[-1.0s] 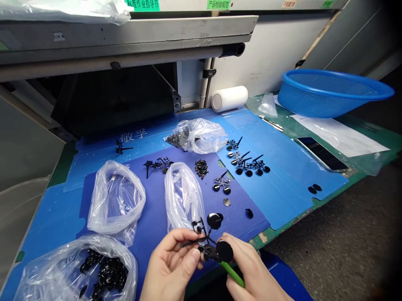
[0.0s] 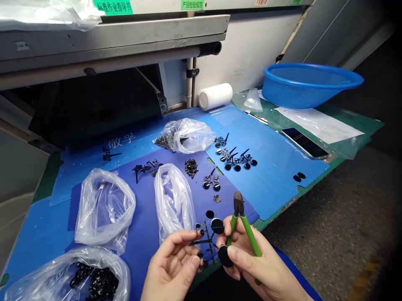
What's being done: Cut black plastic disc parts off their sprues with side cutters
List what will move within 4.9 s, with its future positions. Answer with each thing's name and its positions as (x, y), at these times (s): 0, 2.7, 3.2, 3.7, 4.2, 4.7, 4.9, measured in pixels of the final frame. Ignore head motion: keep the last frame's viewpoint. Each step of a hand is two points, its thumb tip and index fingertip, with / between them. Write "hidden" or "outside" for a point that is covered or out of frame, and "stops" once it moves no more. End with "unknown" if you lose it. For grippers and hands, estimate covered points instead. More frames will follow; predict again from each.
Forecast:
green-handled side cutters: (241, 222) hidden (282, 215) (242, 208) (239, 211) (235, 209) (221, 208)
black plastic sprue with two discs: (210, 241) hidden (250, 216) (215, 216) (212, 219) (211, 215) (205, 221)
small black plastic part: (201, 260) (282, 207) (200, 244) (143, 252) (127, 250) (137, 247) (174, 242)
left hand: (200, 252)/(193, 236) (295, 202)/(273, 201) (207, 248)/(204, 233) (134, 259)/(143, 239) (139, 233)/(129, 239) (146, 236)/(142, 237) (169, 238)/(168, 237)

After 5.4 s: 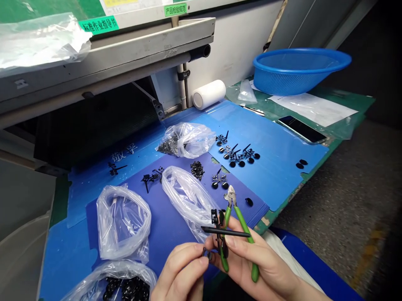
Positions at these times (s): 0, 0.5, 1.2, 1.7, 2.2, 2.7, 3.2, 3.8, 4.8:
green-handled side cutters: (234, 217) (232, 217) (237, 212) (239, 212) (244, 209) (249, 205) (240, 217) (252, 232) (252, 235)
black plastic sprue with two discs: (220, 232) (218, 225) (223, 220) (216, 224) (221, 214) (224, 210) (215, 238) (223, 256) (223, 257)
small black plastic part: (207, 253) (208, 250) (210, 245) (196, 234) (196, 228) (185, 198) stops
left hand: (198, 263)/(205, 259) (199, 256)/(202, 247) (209, 247)/(210, 249) (194, 236)/(201, 238) (195, 227)/(199, 233) (191, 214)/(185, 209) (203, 242)/(201, 238) (207, 259)/(208, 255) (201, 242)/(201, 228)
right hand: (227, 237)/(224, 226) (225, 231)/(227, 225) (226, 224)/(227, 218) (226, 224)/(229, 221) (230, 212)/(231, 210) (232, 211)/(233, 206) (231, 235)/(227, 229) (245, 255)/(239, 246) (245, 261)/(241, 250)

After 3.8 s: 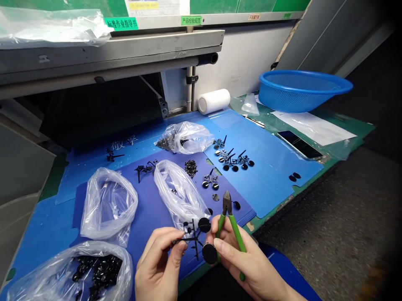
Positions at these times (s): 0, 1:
left hand: (182, 241)/(183, 238) (179, 225)/(182, 213)

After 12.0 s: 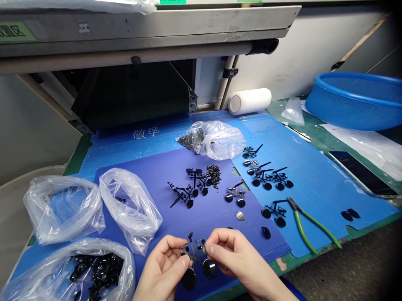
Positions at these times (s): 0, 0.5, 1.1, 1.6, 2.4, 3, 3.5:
black plastic sprue with two discs: (196, 257) (196, 257) (196, 255) (197, 253) (196, 254) (199, 260) (201, 265)
left hand: (188, 252)/(185, 246) (189, 252)/(185, 245) (185, 250)/(186, 240) (183, 246)/(184, 241) (189, 243)/(184, 241) (184, 248)/(184, 243) (184, 252)/(185, 249)
right hand: (206, 246)/(212, 255) (206, 246)/(211, 256) (205, 242)/(210, 253) (206, 243)/(212, 253) (207, 244)/(212, 254) (209, 247)/(215, 258) (213, 251)/(220, 264)

